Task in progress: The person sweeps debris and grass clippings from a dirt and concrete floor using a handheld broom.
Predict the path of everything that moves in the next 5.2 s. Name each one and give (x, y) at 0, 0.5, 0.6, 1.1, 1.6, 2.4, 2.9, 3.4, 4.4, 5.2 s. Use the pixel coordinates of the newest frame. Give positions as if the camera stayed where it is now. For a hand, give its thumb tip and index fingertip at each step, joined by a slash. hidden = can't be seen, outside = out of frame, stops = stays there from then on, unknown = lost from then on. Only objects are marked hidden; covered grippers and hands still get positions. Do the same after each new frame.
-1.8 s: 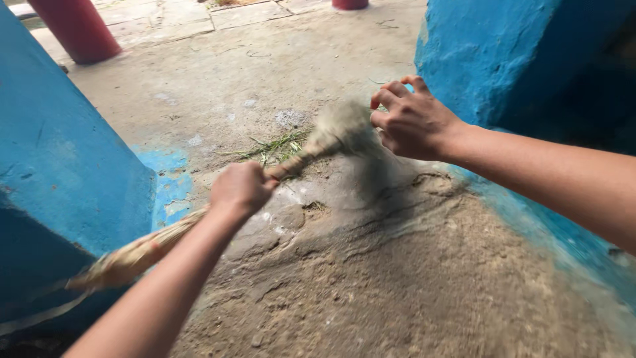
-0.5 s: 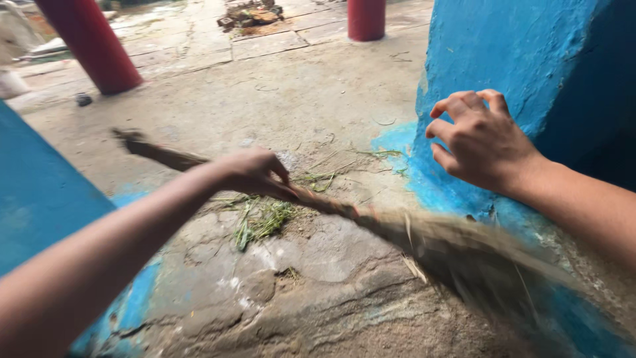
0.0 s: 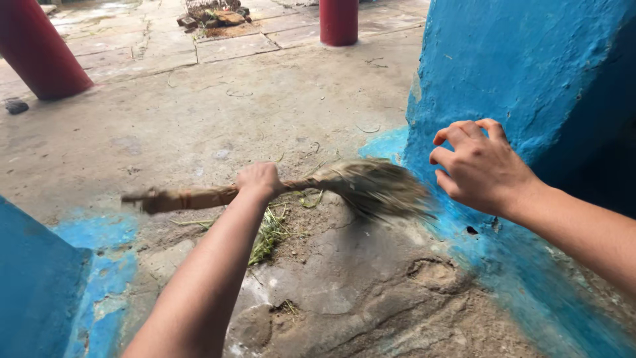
straw hand broom: (290, 186) (217, 162) (230, 174) (215, 247) (211, 189) (350, 171) (309, 280) (264, 242) (330, 281) (359, 210)
pile of green grass clippings: (268, 231) (268, 231) (268, 231) (231, 263) (168, 262) (168, 262) (168, 262) (168, 262) (168, 262) (292, 157)
left hand: (291, 189)/(269, 186) (222, 164)/(196, 177) (233, 181)/(211, 193) (217, 251)/(182, 260) (215, 190)/(211, 202) (262, 175)/(254, 166) (211, 110)/(197, 108) (139, 163)/(123, 172) (198, 164)/(180, 175) (239, 168)/(224, 171)
right hand: (437, 175)/(438, 163) (397, 182)/(398, 168) (382, 180)/(384, 169) (379, 218)/(381, 208) (346, 226)/(356, 213) (332, 176)/(353, 194) (311, 285)/(352, 267) (257, 247)/(297, 247) (324, 289)/(363, 276) (354, 216)/(391, 220)

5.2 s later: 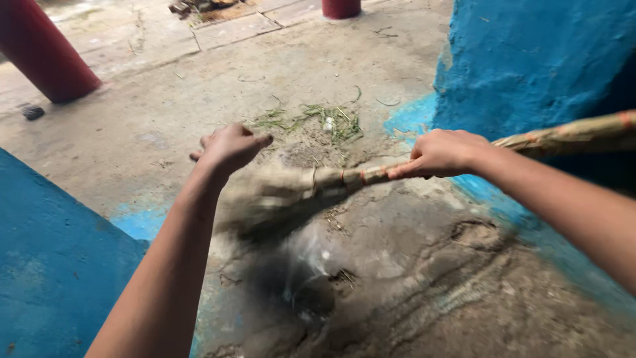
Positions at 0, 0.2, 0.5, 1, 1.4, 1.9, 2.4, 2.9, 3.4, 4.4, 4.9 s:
straw hand broom: (396, 171) (450, 202) (471, 172) (512, 157) (489, 191) (505, 192) (446, 219) (419, 132) (435, 175) (424, 130) (395, 166)
pile of green grass clippings: (326, 122) (347, 131) (347, 131) (347, 131) (347, 131) (347, 131) (347, 131) (320, 114) (333, 143) stops
left hand: (271, 140)/(254, 146) (307, 127)/(286, 134) (319, 128)/(293, 132) (330, 132)/(301, 135) (351, 127)/(319, 130) (334, 130)/(304, 132) (318, 140)/(289, 144) (291, 165)/(270, 164) (294, 147)/(276, 147) (267, 141)/(252, 135) (254, 164)/(240, 155)
right hand: (393, 177)/(429, 178) (461, 205)/(501, 186) (479, 185)/(518, 164) (511, 180)/(570, 155) (483, 205)/(519, 178) (512, 198)/(567, 176) (449, 232)/(484, 216) (415, 143)/(440, 137) (435, 175)/(469, 162) (417, 134)/(454, 146) (387, 175)/(422, 166)

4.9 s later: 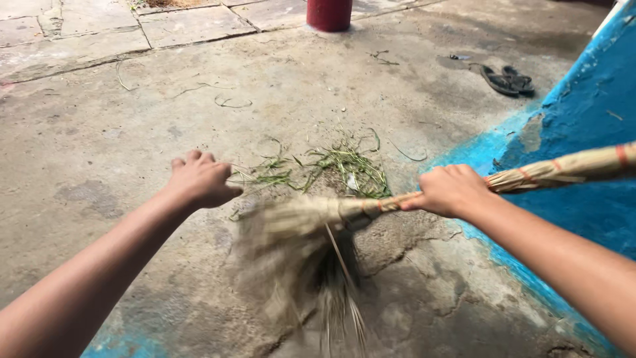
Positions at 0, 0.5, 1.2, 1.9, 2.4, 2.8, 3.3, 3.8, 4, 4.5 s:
straw hand broom: (407, 201) (362, 182) (289, 188) (207, 222) (210, 188) (261, 133) (283, 186) (308, 189) (324, 170) (235, 157)
left hand: (242, 191)/(224, 178) (197, 177)/(180, 166) (128, 179)/(109, 184) (110, 180)/(96, 185) (161, 159)/(147, 166) (177, 156)/(161, 157) (177, 133)/(165, 131) (216, 143)/(202, 160) (266, 157)/(260, 167) (242, 169)/(239, 163)
right hand: (401, 211)/(436, 202) (360, 188)/(396, 192) (287, 198)/(321, 196) (201, 234)/(236, 224) (204, 199)/(238, 189) (255, 139)/(278, 145) (278, 197)/(304, 184) (305, 195)/(329, 183) (317, 182)/(345, 182) (276, 167)/(296, 146)

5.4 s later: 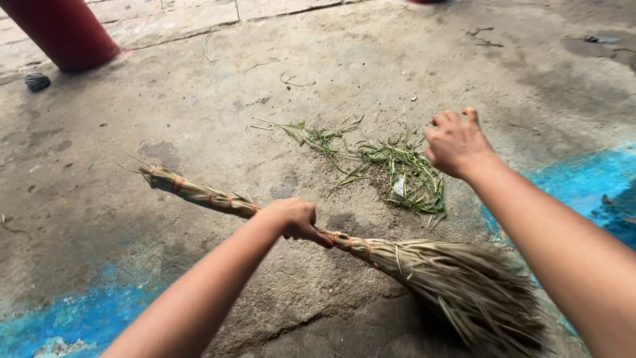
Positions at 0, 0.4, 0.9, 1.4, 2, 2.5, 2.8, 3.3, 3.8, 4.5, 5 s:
straw hand broom: (333, 240) (285, 202) (227, 140) (230, 181) (231, 172) (184, 155) (251, 142) (334, 158) (401, 184) (418, 172) (279, 121)
pile of green grass clippings: (383, 164) (383, 164) (266, 106) (309, 99) stops
left hand: (327, 250)/(302, 238) (294, 205)/(258, 202) (235, 140)/(210, 161) (225, 187)/(194, 182) (230, 176)/(204, 190) (191, 154)/(153, 179) (262, 144)/(231, 162) (345, 168)/(319, 164) (416, 186)/(388, 178) (427, 175)/(404, 171) (288, 114)/(274, 120)
right hand: (431, 147)/(437, 141) (453, 151)/(454, 145) (410, 139)/(413, 134) (404, 133)/(406, 125) (404, 109)/(405, 102) (430, 139)/(431, 126) (448, 115)/(463, 94) (492, 136)/(506, 127) (505, 144)/(523, 132) (522, 157)/(536, 147) (521, 164)/(537, 150)

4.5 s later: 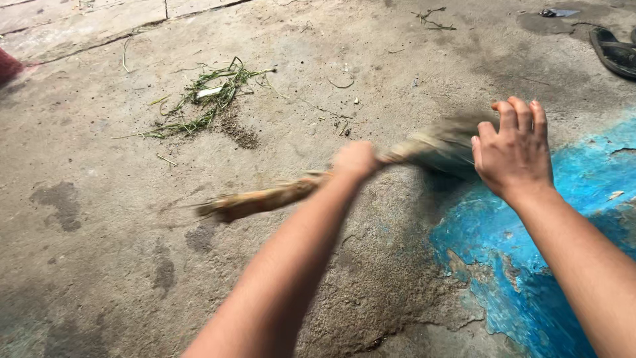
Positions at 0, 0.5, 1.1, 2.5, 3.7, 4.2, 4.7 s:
straw hand broom: (378, 162) (233, 118) (261, 161) (183, 136) (321, 160) (354, 77) (470, 39)
left hand: (386, 165)/(365, 162) (241, 111)/(227, 118) (264, 163)/(244, 164) (189, 137)/(165, 143) (327, 156)/(309, 157) (360, 77)/(342, 95) (466, 26)/(467, 39)
right hand: (473, 141)/(486, 131) (472, 150)/(487, 134) (458, 141)/(463, 126) (402, 142)/(405, 128) (417, 83)/(416, 78) (427, 46)/(443, 49) (464, 42)/(437, 72)

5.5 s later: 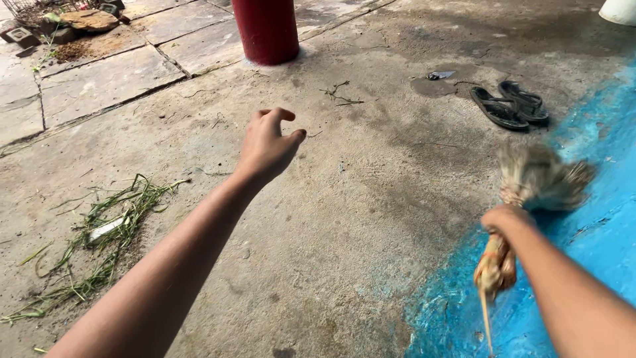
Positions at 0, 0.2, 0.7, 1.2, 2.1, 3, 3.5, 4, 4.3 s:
straw hand broom: (512, 209) (490, 182) (497, 204) (396, 171) (377, 231) (387, 264) (253, 235) (312, 272) (261, 279)
left hand: (302, 135)/(288, 119) (297, 134)/(284, 121) (285, 135)/(271, 120) (261, 167)/(247, 150) (183, 189)/(179, 167) (173, 184)/(164, 157) (130, 209)/(125, 186) (120, 214)/(116, 190) (111, 213)/(108, 190)
right hand: (494, 222)/(503, 215) (476, 193)/(484, 199) (474, 215)/(482, 213) (390, 186)/(398, 192) (369, 252)/(372, 252) (361, 287)/(367, 289) (245, 252)/(252, 256) (281, 275)/(297, 270) (237, 297)/(258, 299)

